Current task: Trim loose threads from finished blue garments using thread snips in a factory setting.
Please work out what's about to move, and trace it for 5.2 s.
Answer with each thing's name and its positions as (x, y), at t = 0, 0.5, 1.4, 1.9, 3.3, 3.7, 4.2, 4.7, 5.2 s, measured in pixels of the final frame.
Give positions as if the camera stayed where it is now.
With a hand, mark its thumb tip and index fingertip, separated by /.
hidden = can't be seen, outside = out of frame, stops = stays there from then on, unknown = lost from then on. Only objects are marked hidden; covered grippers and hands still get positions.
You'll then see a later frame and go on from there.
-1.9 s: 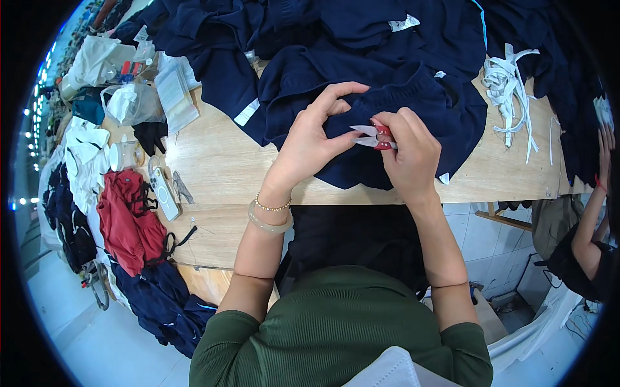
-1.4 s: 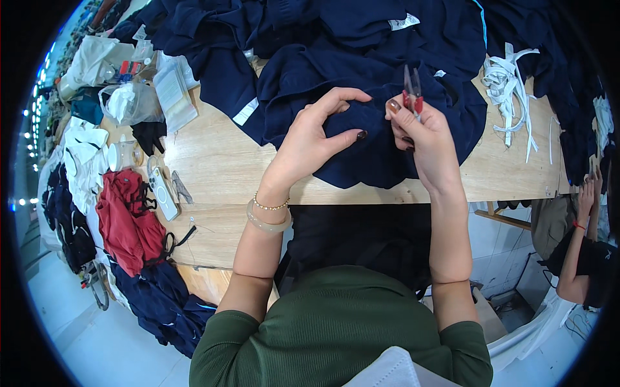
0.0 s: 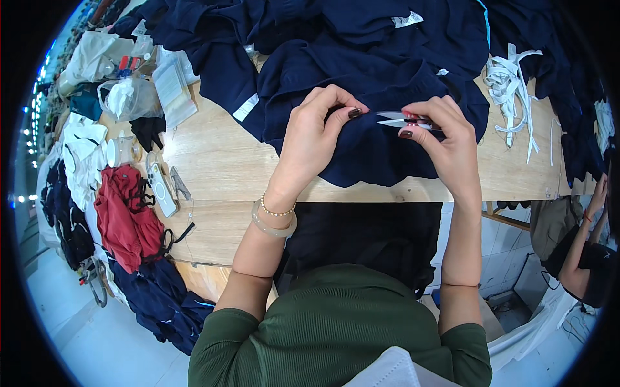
red-handled thread snips: (411, 120) (391, 118) (401, 123) (403, 117) (387, 118) (421, 122) (391, 108) (411, 109) (413, 116)
left hand: (349, 107)/(357, 107) (352, 105)/(355, 107) (344, 130)/(337, 103) (355, 126)/(345, 99) (348, 133)/(349, 96) (352, 125)/(359, 105) (362, 128)/(369, 114) (345, 115)/(346, 110) (357, 162)/(351, 149)
right hand: (403, 127)/(410, 116) (386, 126)/(394, 114) (388, 135)/(395, 118) (373, 121)/(374, 120) (380, 129)/(385, 110) (393, 129)/(393, 108) (384, 112)/(382, 105) (399, 119)/(406, 105) (404, 124)/(409, 110)

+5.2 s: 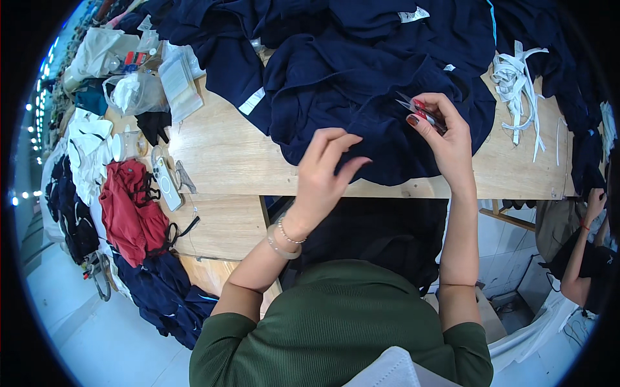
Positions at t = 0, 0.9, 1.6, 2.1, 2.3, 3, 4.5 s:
red-handled thread snips: (419, 110) (377, 109) (370, 99) (363, 100) (360, 100) (366, 77) (446, 80)
left hand: (362, 157)/(357, 142) (335, 107)/(340, 109) (329, 97)/(333, 101) (330, 98)/(334, 101) (332, 98)/(334, 101) (332, 140)/(330, 126) (371, 113)/(347, 77)
right hand: (410, 118)/(415, 105) (378, 113)/(384, 105) (371, 104)/(378, 97) (363, 105)/(369, 97) (362, 104)/(367, 97) (364, 83)/(366, 83) (435, 69)/(429, 74)

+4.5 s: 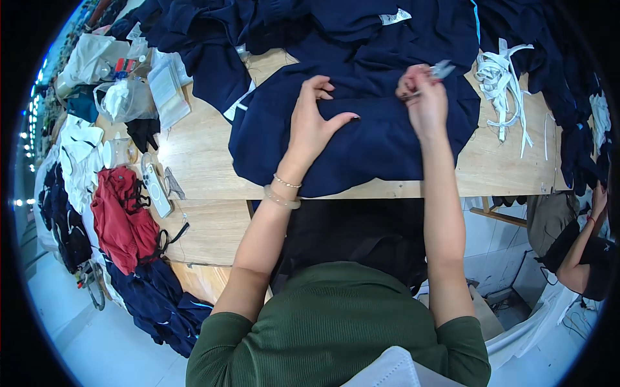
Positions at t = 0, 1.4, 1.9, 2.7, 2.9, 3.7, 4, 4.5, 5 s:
red-handled thread snips: (427, 79) (412, 87) (370, 113) (440, 76) (403, 94) (379, 98) (376, 100) (370, 101) (429, 71)
navy blue trousers: (358, 124) (356, 126) (353, 128) (352, 127) (353, 126) (352, 126) (352, 126) (353, 126) (344, 122)
left hand: (353, 116)/(329, 81) (346, 103)/(350, 89) (327, 107)/(330, 99) (349, 100)/(349, 95) (342, 94)/(343, 94) (343, 93)/(342, 95) (342, 94)/(342, 96) (343, 94)/(343, 96) (281, 95)/(280, 77)
right hand: (416, 69)/(411, 74) (388, 87)/(389, 90) (361, 116)/(372, 111) (440, 66)/(428, 74) (400, 98)/(407, 90) (376, 103)/(381, 96) (374, 103)/(379, 97) (370, 103)/(374, 97) (433, 98)/(442, 70)

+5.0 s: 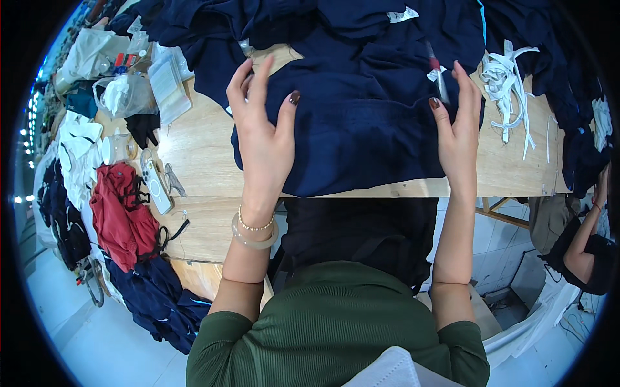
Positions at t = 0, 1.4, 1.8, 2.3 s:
red-handled thread snips: (436, 70) (419, 68) stops
white tissue: (115, 94) (81, 92) (263, 146) (376, 236)
left hand: (285, 90)/(284, 72) (72, 113)/(69, 107) (279, 122)/(294, 107) unknown
right hand: (439, 98)/(449, 69) (439, 136)/(426, 124) (327, 125)/(314, 81) (329, 89)/(318, 45)

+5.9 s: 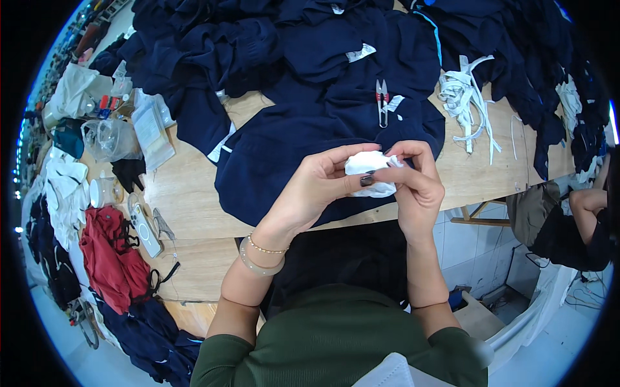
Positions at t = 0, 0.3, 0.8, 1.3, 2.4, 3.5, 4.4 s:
white tissue: (371, 173) (528, 345) (398, 188) (331, 130) (337, 165) (101, 125) (90, 139)
left hand: (364, 168)/(374, 151) (465, 267)/(494, 243) (276, 313)/(286, 287) (294, 160)/(298, 129) (334, 165)/(334, 142) (100, 136)/(96, 126) (91, 148)/(91, 148)
right hand: (391, 174)/(381, 160) (472, 169)/(474, 130) (449, 166)/(445, 148) (427, 153)/(419, 139) (357, 152)/(351, 145) (342, 154)/(332, 154) (347, 160)/(337, 163)

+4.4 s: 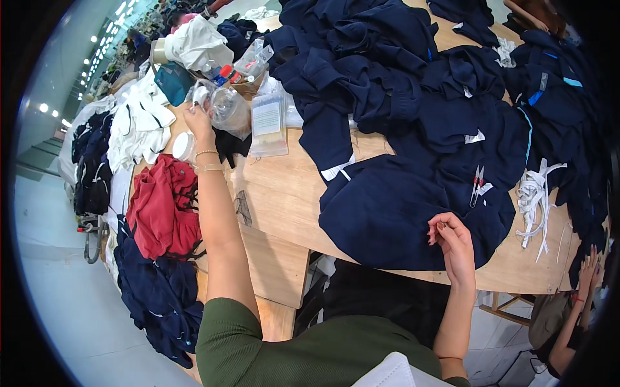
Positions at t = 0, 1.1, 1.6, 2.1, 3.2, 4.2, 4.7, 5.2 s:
white tissue: (200, 95) (214, 100) (219, 89) (207, 91) (225, 97) (222, 98) (223, 100) (217, 100)
left hand: (198, 103)/(196, 103) (208, 109)/(203, 110) (215, 94)/(216, 86) (202, 97)/(199, 90) (226, 99)/(221, 89) (219, 103)/(215, 93) (232, 119)/(228, 104) (230, 127)/(231, 118)

